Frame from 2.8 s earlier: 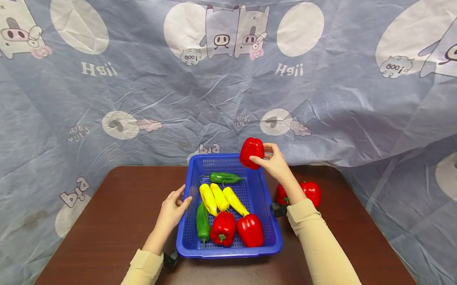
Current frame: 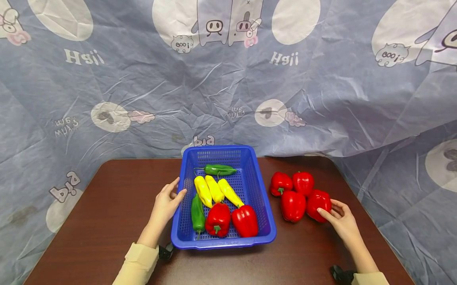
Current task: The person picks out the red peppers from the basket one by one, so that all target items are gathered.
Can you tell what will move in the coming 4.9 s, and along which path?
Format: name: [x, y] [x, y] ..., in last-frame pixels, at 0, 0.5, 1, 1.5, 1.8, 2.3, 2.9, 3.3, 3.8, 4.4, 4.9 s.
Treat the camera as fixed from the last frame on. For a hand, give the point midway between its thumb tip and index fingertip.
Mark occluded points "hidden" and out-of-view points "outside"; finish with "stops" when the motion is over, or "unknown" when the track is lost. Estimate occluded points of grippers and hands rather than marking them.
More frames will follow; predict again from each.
right hand: [332, 205] [332, 205] [335, 200] [332, 184] [318, 181] [291, 181] [258, 192] [248, 197] [239, 202] [241, 212] [241, 214]

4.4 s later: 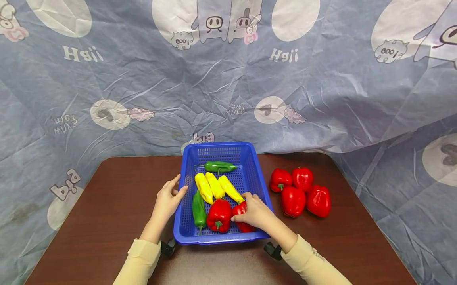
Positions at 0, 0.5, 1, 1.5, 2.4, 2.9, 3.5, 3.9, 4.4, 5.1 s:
red bell pepper: [242, 218] [242, 218] [242, 208] [246, 197] [285, 189] [301, 206] [309, 221] [308, 222] [308, 223] [312, 223]
right hand: [242, 208] [242, 210] [244, 199] [252, 188] [297, 184] [312, 200] [318, 217] [317, 219] [316, 218] [320, 221]

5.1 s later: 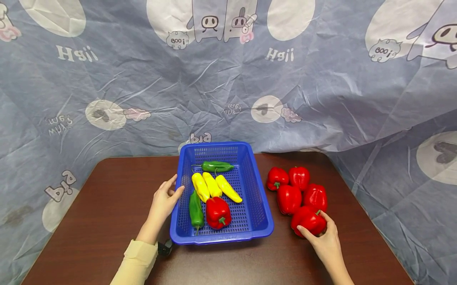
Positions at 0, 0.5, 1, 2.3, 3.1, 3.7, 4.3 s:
right hand: [316, 219] [314, 225] [311, 226] [321, 209] [284, 186] [255, 184] [236, 189]

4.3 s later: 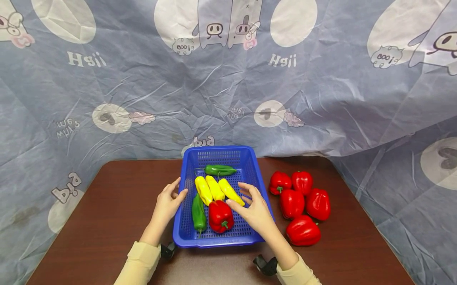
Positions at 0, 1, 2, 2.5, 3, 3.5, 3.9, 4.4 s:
red bell pepper: [221, 217] [221, 217] [218, 216] [220, 212] [224, 197] [228, 190] [238, 183] [259, 181]
right hand: [238, 192] [222, 203] [224, 212] [225, 209] [229, 195] [236, 188] [248, 185] [270, 185]

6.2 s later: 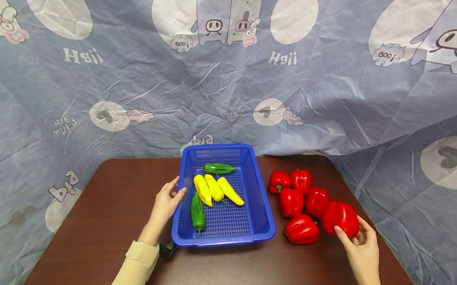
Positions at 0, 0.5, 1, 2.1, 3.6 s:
red bell pepper: [340, 220] [338, 231] [336, 235] [334, 234] [338, 234]
right hand: [352, 222] [351, 230] [348, 234] [348, 229] [288, 176]

